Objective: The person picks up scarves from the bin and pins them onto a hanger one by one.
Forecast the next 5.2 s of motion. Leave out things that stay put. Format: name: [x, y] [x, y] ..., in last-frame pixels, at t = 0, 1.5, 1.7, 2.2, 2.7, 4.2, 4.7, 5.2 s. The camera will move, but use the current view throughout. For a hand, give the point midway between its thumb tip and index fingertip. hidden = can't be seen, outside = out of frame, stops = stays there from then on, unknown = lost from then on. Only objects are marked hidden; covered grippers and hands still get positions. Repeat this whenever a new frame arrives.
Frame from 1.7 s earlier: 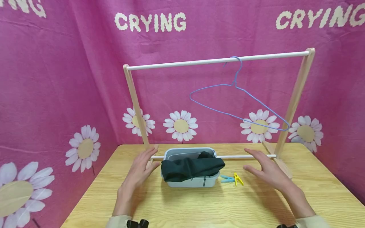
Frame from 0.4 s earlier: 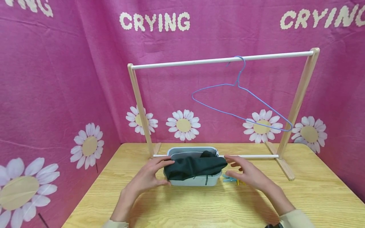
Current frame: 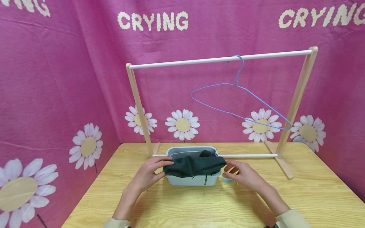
dark green fringed scarf: [193, 165] [184, 162] [184, 162] [184, 161] [185, 161] [182, 160] stops
left hand: [173, 166] [165, 142] [164, 142] [165, 148] [169, 150] [167, 138] [165, 140] [165, 141]
right hand: [222, 167] [220, 166] [220, 166] [220, 167] [218, 167] [218, 167] [220, 166] [242, 148]

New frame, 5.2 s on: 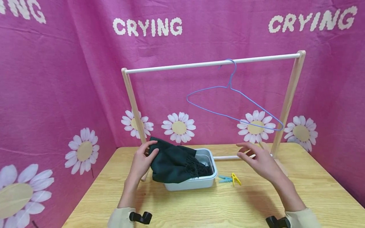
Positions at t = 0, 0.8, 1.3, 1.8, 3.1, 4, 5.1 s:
blue wire hanger: [232, 103] [232, 103] [231, 103] [230, 103] [228, 105] [230, 99] [193, 162]
right hand: [237, 148] [275, 129] [271, 128] [266, 128] [268, 129] [276, 125] [251, 136]

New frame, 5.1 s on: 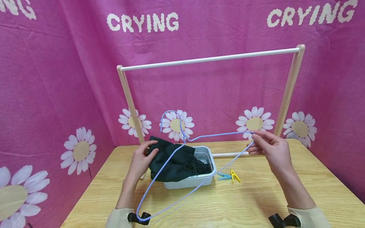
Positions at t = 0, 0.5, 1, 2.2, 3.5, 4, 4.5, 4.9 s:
dark green fringed scarf: [176, 162] [176, 162] [176, 162] [175, 162] [182, 156] [187, 144] [186, 123] [191, 137]
blue wire hanger: [191, 161] [193, 145] [199, 132] [206, 115] [202, 117] [200, 118] [196, 119] [196, 116]
left hand: [161, 144] [161, 144] [161, 144] [162, 145] [179, 132] [179, 109] [175, 73] [176, 86]
right hand: [250, 133] [254, 134] [260, 132] [255, 129] [251, 131] [247, 132] [244, 134] [248, 132]

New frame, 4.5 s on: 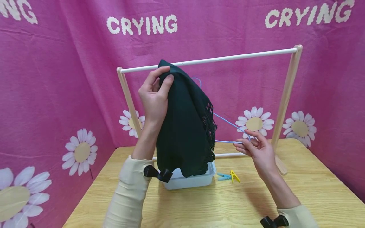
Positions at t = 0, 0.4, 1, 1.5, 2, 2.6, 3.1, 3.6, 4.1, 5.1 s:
dark green fringed scarf: [185, 124] [189, 137] [192, 159] [192, 157] [193, 159] [193, 160] [192, 147] [193, 163] [196, 170] [202, 176]
blue wire hanger: [196, 119] [195, 117] [193, 121] [192, 124] [196, 128] [196, 131] [196, 125] [200, 126] [200, 127] [187, 135]
left hand: [173, 74] [174, 87] [183, 119] [180, 114] [184, 116] [185, 116] [175, 98] [190, 123] [215, 144] [218, 128]
right hand: [243, 134] [246, 132] [251, 129] [246, 134] [240, 137] [239, 139] [240, 138] [250, 135] [248, 136] [238, 142]

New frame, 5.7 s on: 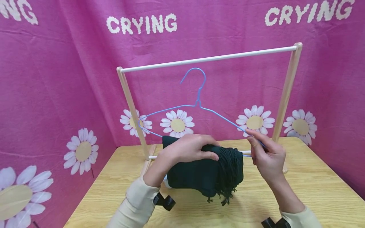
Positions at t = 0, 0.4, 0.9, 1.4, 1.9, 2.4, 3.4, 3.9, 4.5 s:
dark green fringed scarf: [203, 170] [205, 172] [213, 166] [209, 168] [208, 168] [208, 170] [200, 180] [189, 175] [186, 171]
blue wire hanger: [198, 125] [200, 122] [207, 121] [205, 124] [208, 125] [209, 126] [199, 134] [187, 131] [181, 128]
left hand: [220, 153] [221, 145] [198, 147] [187, 146] [178, 144] [158, 135] [153, 135] [141, 133] [136, 133]
right hand: [247, 135] [250, 134] [259, 131] [257, 133] [260, 132] [261, 132] [252, 136] [248, 135] [238, 148]

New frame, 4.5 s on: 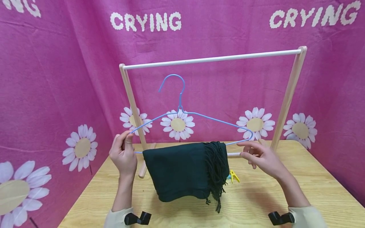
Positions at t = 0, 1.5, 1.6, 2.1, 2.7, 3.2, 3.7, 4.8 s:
yellow clothespin: [234, 176] [234, 176] [234, 177] [236, 178] [235, 168] [236, 168] [236, 168] [239, 171]
right hand: [239, 149] [231, 175] [232, 175] [234, 175] [236, 164] [237, 161] [237, 164] [239, 171]

